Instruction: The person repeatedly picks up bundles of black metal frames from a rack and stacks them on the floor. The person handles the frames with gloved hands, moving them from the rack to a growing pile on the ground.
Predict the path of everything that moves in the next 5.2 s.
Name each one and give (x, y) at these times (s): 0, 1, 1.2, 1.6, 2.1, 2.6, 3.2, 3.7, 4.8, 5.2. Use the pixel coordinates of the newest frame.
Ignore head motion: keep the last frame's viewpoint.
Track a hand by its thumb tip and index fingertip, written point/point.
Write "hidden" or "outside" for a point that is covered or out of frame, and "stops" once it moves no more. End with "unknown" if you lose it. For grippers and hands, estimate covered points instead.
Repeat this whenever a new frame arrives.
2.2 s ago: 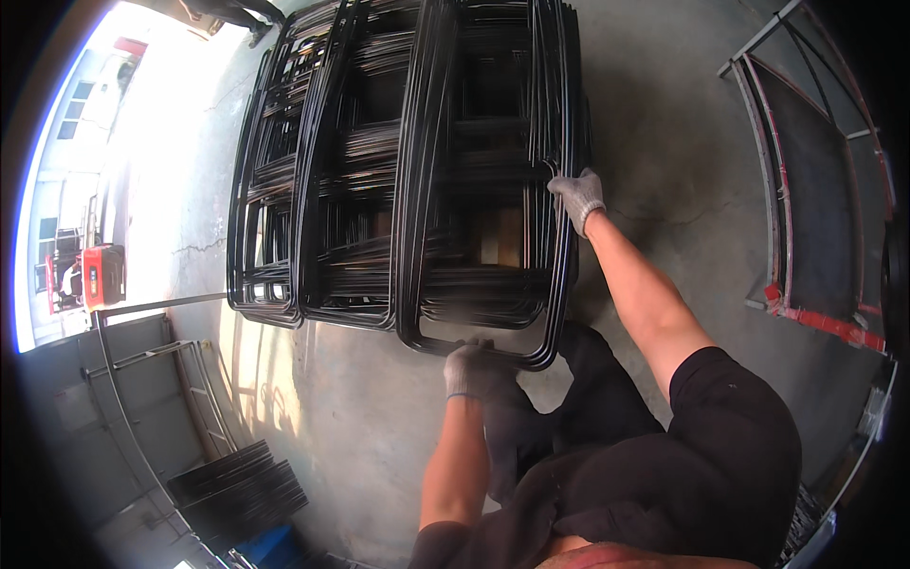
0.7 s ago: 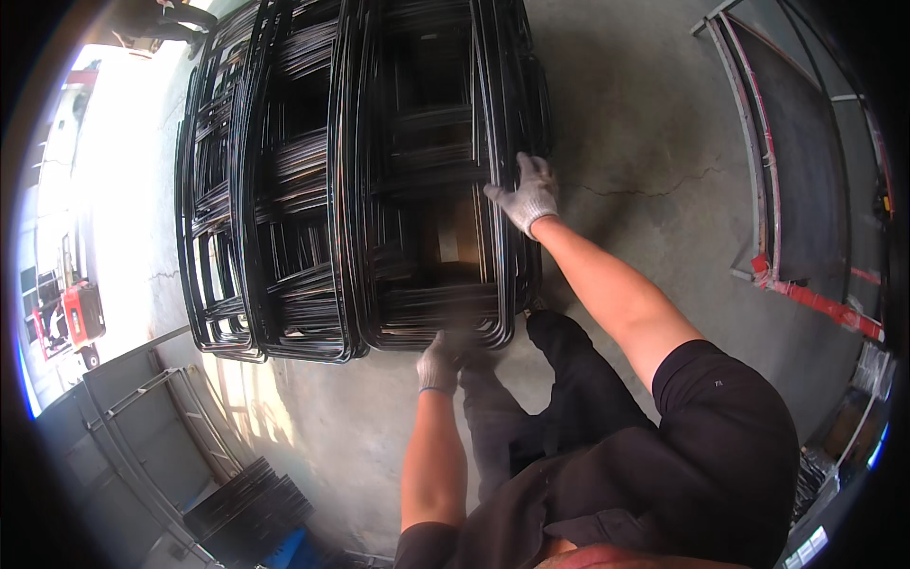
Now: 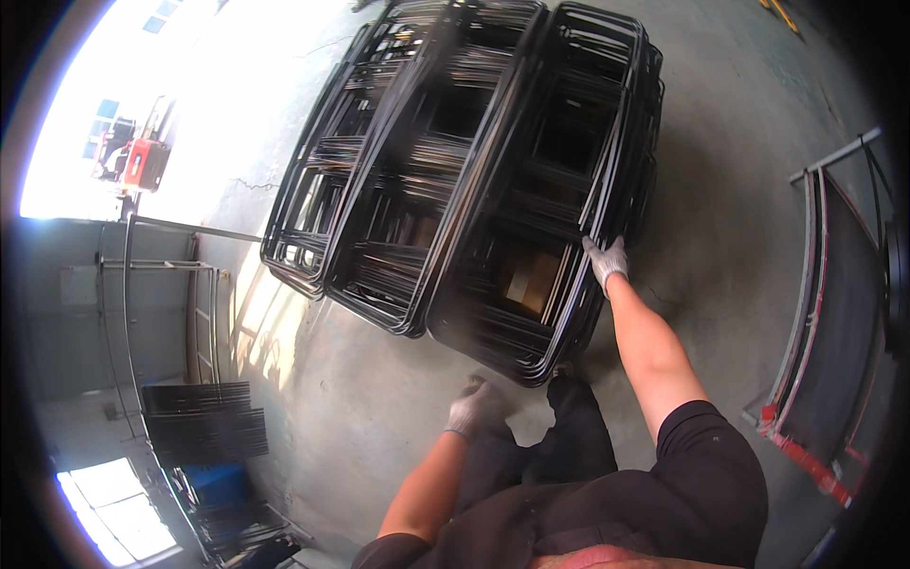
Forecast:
left hand: (488, 379)/(490, 387) (318, 455)/(327, 451) (291, 444)/(299, 441) (243, 450)/(247, 449) (207, 452)/(208, 451) (214, 451)/(218, 450) (211, 437)/(213, 436) (198, 438)/(200, 437) (166, 417)/(170, 416) (163, 412)/(163, 408)
right hand: (583, 239)/(621, 235) (414, 356)/(425, 342) (372, 331)/(382, 321) (208, 390)/(210, 378) (170, 422)/(169, 407) (179, 401)/(182, 402) (162, 403)/(165, 396) (175, 427)/(172, 421) (181, 412)/(176, 406) (154, 405)/(164, 408)

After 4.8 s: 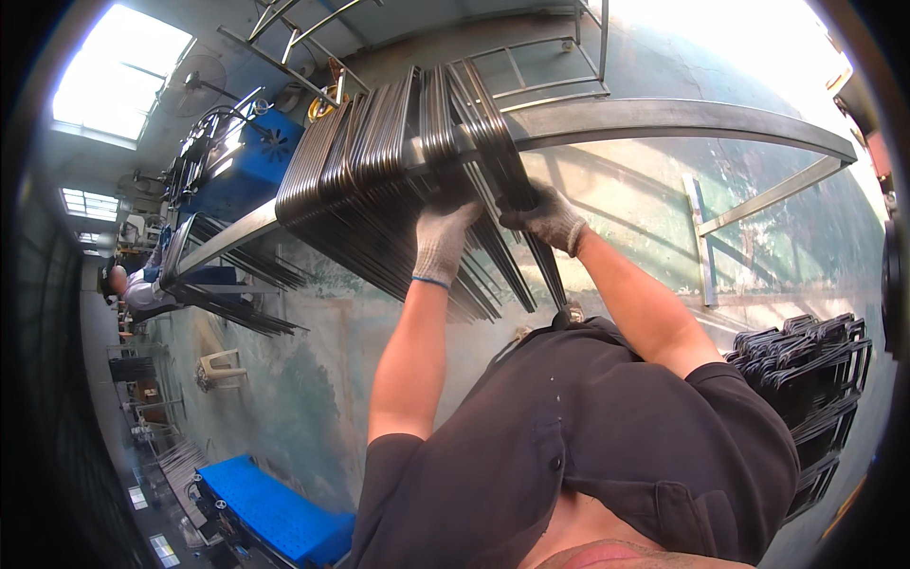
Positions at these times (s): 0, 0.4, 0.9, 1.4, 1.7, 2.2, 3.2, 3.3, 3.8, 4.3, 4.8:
bundle of black U-shaped metal frames: (491, 178) (492, 165) (566, 171) (607, 179) (672, 194) (756, 232) (865, 188) (868, 189) (882, 230) hidden hidden
left hand: (480, 202)/(465, 189) (493, 191)/(498, 182) (564, 236)/(590, 209) (589, 279)/(601, 255) (612, 208)/(613, 199) (710, 144)/(719, 140) unknown
right hand: (502, 225)/(497, 192) (542, 192)/(495, 181) (604, 129)/(541, 149) (609, 226)/(589, 208) (649, 255)/(640, 244) (690, 284)/(705, 266) (826, 247)/(824, 238) (833, 250)/(832, 242) (845, 252)/(843, 250) (863, 254)/(862, 258) (877, 315)/(875, 318)

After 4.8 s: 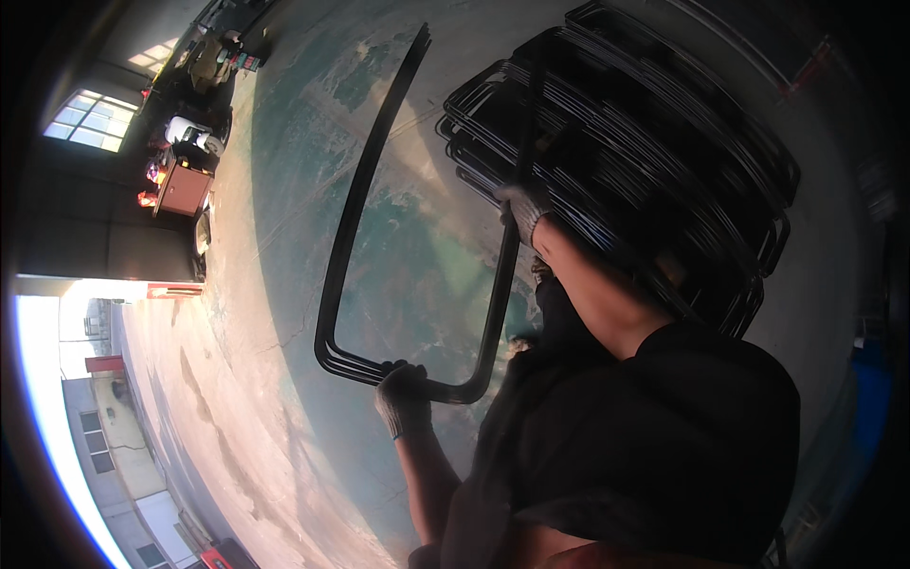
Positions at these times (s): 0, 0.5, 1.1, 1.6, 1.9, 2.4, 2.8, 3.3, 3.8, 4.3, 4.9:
bundle of black U-shaped metal frames: (427, 249) (517, 114) (530, 118) (524, 115) (538, 106) (554, 110) (554, 110) hidden hidden hidden hidden
left hand: (413, 367)/(412, 370) (455, 235)/(451, 241) (468, 205)/(465, 203) (451, 216)/(452, 213) (465, 201)/(470, 203) (483, 267)/(482, 266) (511, 278)/(509, 273) (679, 409)/(681, 405) (745, 480)/(745, 476) (767, 486)/(767, 480) (773, 528)/(771, 524)
right hand: (495, 191)/(503, 192) (571, 130)/(575, 133) (568, 146)/(569, 146) (555, 153)/(558, 150) (559, 146)/(576, 151) (594, 389)/(603, 396) (631, 424)/(636, 426) (660, 508)/(655, 510) (686, 534)/(678, 537) (731, 562)/(724, 564) outside

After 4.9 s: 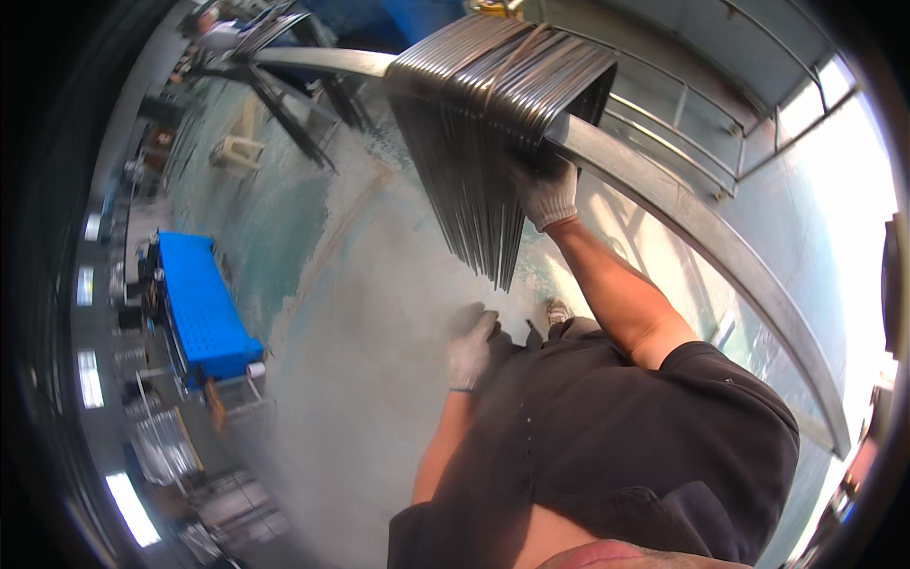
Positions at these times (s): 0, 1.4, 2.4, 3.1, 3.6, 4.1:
bundle of black U-shaped metal frames: (529, 149) (603, 177) (579, 163) (572, 167) (573, 160) (587, 169)
left hand: (486, 316)/(477, 306) (475, 194)/(475, 176) (450, 115)/(439, 93) (481, 180)/(480, 160) (510, 179)/(514, 156) (571, 204)/(589, 193)
right hand: (503, 163)/(509, 143) (541, 227)/(575, 209) (513, 170)/(512, 160) (507, 163)/(501, 153) (517, 172)/(534, 163) (550, 240)/(572, 211)

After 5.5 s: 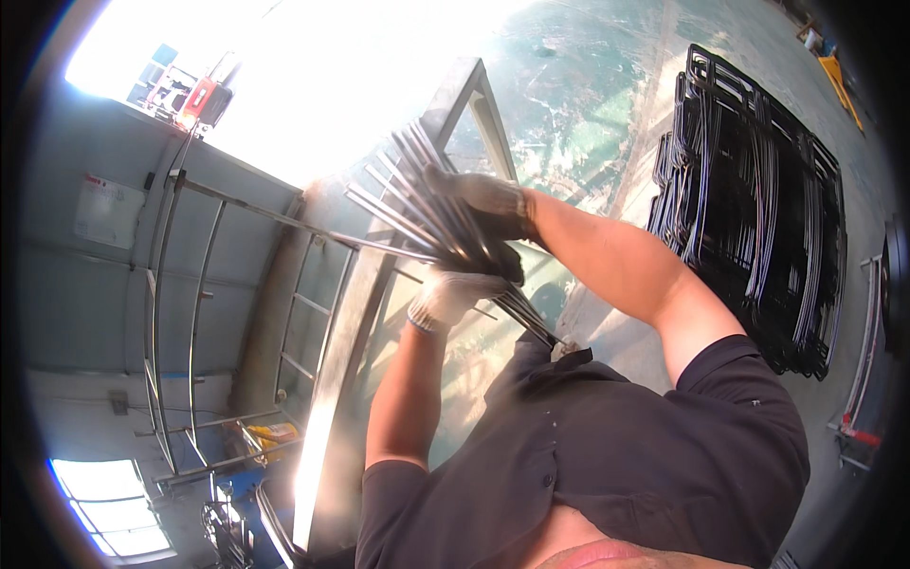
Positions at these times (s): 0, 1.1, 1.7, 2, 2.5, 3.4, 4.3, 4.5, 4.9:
bundle of black U-shaped metal frames: (458, 235) (559, 34) (600, 40) (578, 34) outside (744, 148) (734, 163) stops
left hand: (498, 285)/(501, 256) (552, 20)/(562, 24) (600, 2)/(604, 2) outside outside (675, 106)/(679, 104) (687, 124)/(687, 128) (687, 114)/(685, 120) (690, 121)/(684, 124)
right hand: (436, 166)/(415, 212) (581, 50)/(562, 48) (651, 89)/(615, 82) (610, 94)/(603, 92) (624, 32)/(626, 39) (763, 181)/(761, 183) (740, 195)/(744, 222) (738, 195)/(745, 221) (745, 189)/(750, 217)

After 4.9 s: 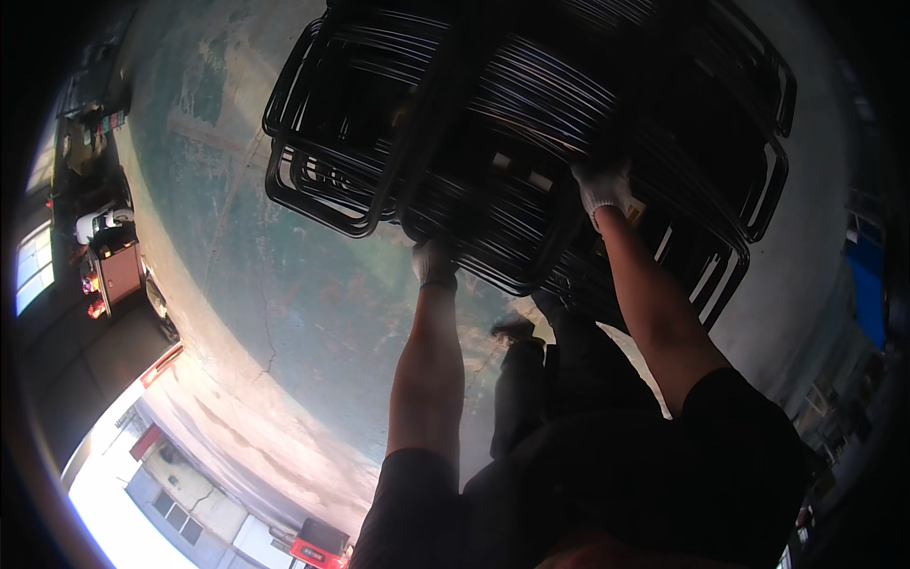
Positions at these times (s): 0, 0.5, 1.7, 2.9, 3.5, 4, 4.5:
bundle of black U-shaped metal frames: (505, 145) (543, 125) (543, 125) hidden hidden hidden hidden
left hand: (441, 227)/(443, 231) (451, 288)/(440, 285) (643, 412)/(638, 408) (743, 485)/(741, 484) (754, 494)/(751, 494) (729, 515)/(725, 517) (732, 515)/(726, 522)
right hand: (579, 160)/(618, 157) (593, 265)/(613, 227) (684, 342)/(680, 318) (738, 509)/(728, 512) (727, 512)/(725, 512) (727, 524)/(722, 524) (732, 524)/(726, 523)

